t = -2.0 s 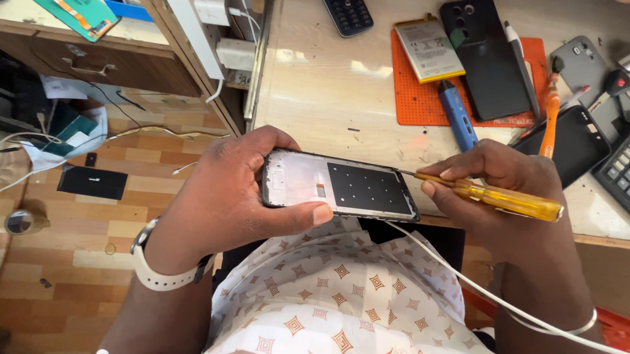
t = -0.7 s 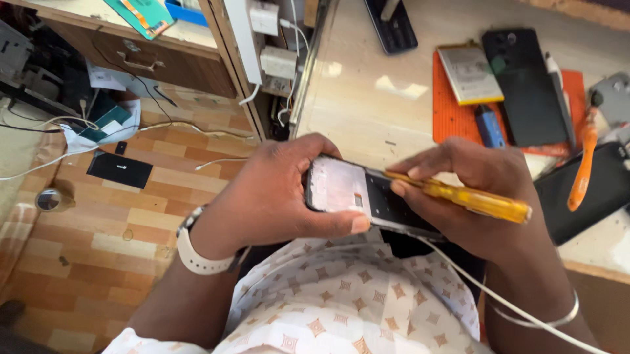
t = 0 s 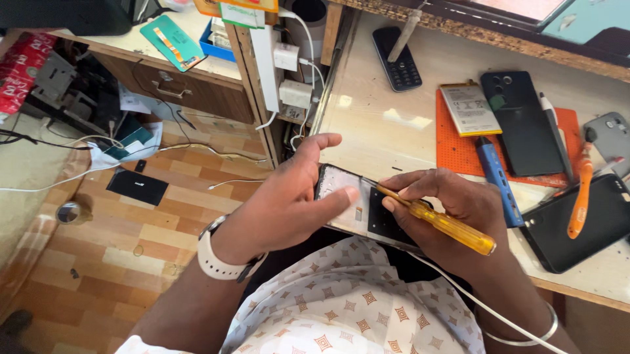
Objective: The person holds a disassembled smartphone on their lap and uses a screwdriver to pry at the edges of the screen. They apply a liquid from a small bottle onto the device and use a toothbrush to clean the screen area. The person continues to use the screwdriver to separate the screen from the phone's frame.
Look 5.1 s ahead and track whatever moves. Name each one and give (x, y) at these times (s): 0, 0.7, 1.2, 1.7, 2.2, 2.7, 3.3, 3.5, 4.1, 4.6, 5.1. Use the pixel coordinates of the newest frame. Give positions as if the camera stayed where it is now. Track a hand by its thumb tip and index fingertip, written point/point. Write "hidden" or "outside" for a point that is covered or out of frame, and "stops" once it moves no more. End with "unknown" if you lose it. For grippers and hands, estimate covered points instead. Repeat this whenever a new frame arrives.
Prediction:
disassembled smartphone frame: (374, 208) (368, 198) (372, 220) (381, 217) (381, 223) (382, 219) (379, 222) (380, 220) (381, 209) (392, 220) (389, 241)
yellow-handled screwdriver: (433, 217) (408, 193) (429, 204) (433, 205) (423, 199) (407, 172) (432, 171) (492, 165) (589, 313) (609, 309) (548, 253)
left hand: (354, 200)/(337, 140) (347, 195)/(327, 130) (333, 176)/(344, 165) (342, 217)/(342, 180) (330, 207)/(351, 197) (330, 204)/(351, 196) (324, 206)/(347, 195) (326, 207)/(347, 195) (315, 200)/(346, 186) (347, 227)/(357, 210) (354, 270)/(380, 246)
right hand: (387, 203)/(408, 199) (368, 182)/(388, 178) (386, 200)/(407, 196) (392, 201)/(411, 198) (382, 196)/(380, 184) (369, 183)/(363, 172) (390, 177)/(388, 166) (456, 168)/(451, 158) (544, 278)/(558, 287) (560, 274)/(579, 281) (502, 237)/(517, 227)

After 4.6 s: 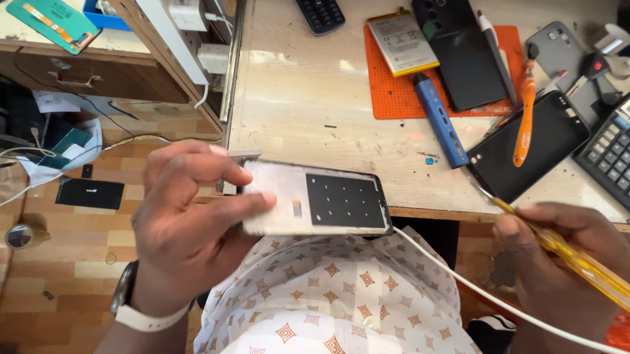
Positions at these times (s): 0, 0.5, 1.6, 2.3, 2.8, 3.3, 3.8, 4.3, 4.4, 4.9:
disassembled smartphone frame: (314, 199) (313, 222) (324, 222) stops
yellow-handled screwdriver: (556, 246) (492, 200) (468, 232) (444, 246) (447, 251) (440, 250) (439, 224) (445, 196) (455, 188) (428, 194)
left hand: (267, 216)/(267, 196) (283, 261)/(299, 232) (296, 261)/(322, 229) (300, 267)/(324, 228) (300, 262)/(325, 228) (296, 265)/(325, 229) (293, 269)/(323, 230) (289, 268)/(321, 222) stops
right hand: (509, 218)/(527, 221) (445, 191)/(459, 177) (420, 212)/(438, 202) (402, 214)/(425, 212) (406, 222)/(430, 218) (402, 220)/(420, 216) (399, 201)/(414, 198) (405, 191)/(417, 183) (411, 189)/(422, 181) (394, 196)/(401, 189)

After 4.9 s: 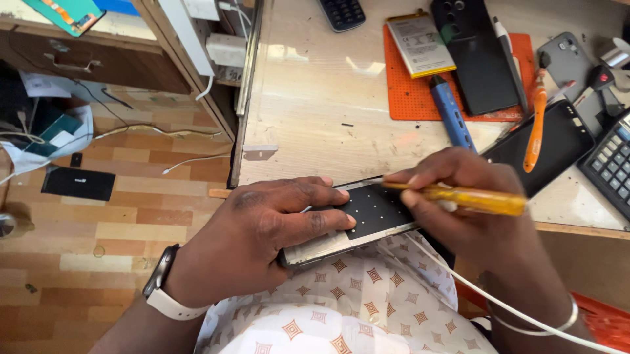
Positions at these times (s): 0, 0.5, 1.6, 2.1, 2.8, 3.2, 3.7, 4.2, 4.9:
disassembled smartphone frame: (345, 219) (348, 223) (330, 227) (343, 215) (341, 221) stops
yellow-handled screwdriver: (451, 196) (604, 106) hidden (577, 150) stops
orange and white toothbrush: (539, 112) (539, 112) (565, 96) (477, 192) (414, 188) (446, 193) (448, 188) (429, 190) (379, 187)
left hand: (310, 263)/(348, 220) (297, 261)/(347, 223) (288, 263)/(323, 233) (295, 244)/(342, 219) (280, 248)/(341, 222) (299, 252)/(343, 223) (300, 252)/(342, 222) (270, 233)/(326, 204) (290, 232)/(328, 209)
right hand: (416, 196)/(425, 189) (539, 128)/(567, 87) (575, 125)/(586, 101) (528, 228)/(506, 201) (450, 215)/(440, 187) (484, 214)/(478, 200) (480, 200)/(475, 186) (459, 200)/(452, 183) (437, 202)/(421, 184)

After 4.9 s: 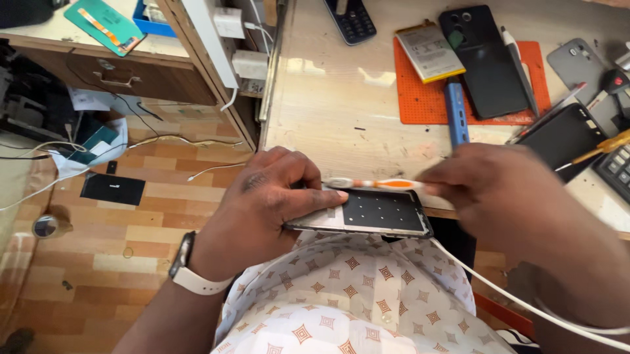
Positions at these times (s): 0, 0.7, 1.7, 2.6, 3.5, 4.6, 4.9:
disassembled smartphone frame: (356, 210) (358, 212) (349, 211) (355, 207) (355, 188) stops
orange and white toothbrush: (396, 184) (410, 185) (370, 182) (406, 174) (498, 168) (455, 188) (410, 173)
left hand: (309, 223)/(344, 199) (310, 218)/(343, 201) (303, 224)/(332, 203) (315, 222)/(340, 197) (318, 201)/(345, 175) (307, 201)/(342, 177) (303, 203)/(341, 178)
right hand: (455, 196)/(438, 179) (448, 191)/(443, 182) (431, 197)/(422, 187) (458, 180)/(442, 170) (534, 195)/(519, 177) (486, 213)/(478, 196) (454, 201)/(443, 178)

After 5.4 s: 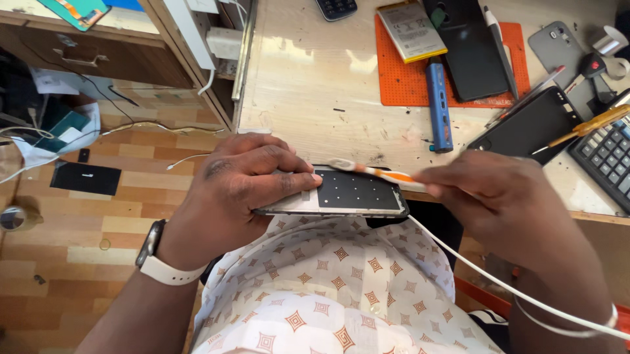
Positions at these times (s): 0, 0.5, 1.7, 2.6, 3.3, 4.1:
disassembled smartphone frame: (331, 193) (339, 194) (357, 219) (372, 193) (369, 192) (335, 183)
orange and white toothbrush: (394, 176) (400, 171) (429, 101) stops
left hand: (295, 206)/(319, 179) (289, 200)/(322, 184) (335, 226)/(338, 201) (312, 186)/(299, 155) (303, 178)/(293, 152) (306, 181)/(322, 141)
right hand: (442, 193)/(432, 178) (442, 182)/(433, 169) (451, 171)/(425, 148) (472, 178)/(447, 167) (482, 177)/(454, 170) (442, 209)/(434, 192)

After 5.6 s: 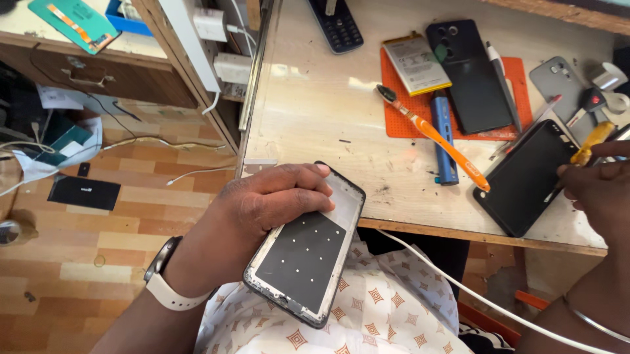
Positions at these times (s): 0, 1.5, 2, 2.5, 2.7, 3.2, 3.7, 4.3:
disassembled smartphone frame: (307, 244) (303, 236) (309, 233) (308, 232) (308, 237) (309, 231) (308, 234) (307, 237)
light blue bottle with black nozzle: hidden hidden hidden hidden hidden (469, 141) (432, 146) (432, 136)
left hand: (307, 238)/(325, 209) (308, 239)/(315, 200) (313, 236)/(319, 198) (312, 238)/(321, 199) (314, 240)/(323, 200) stops

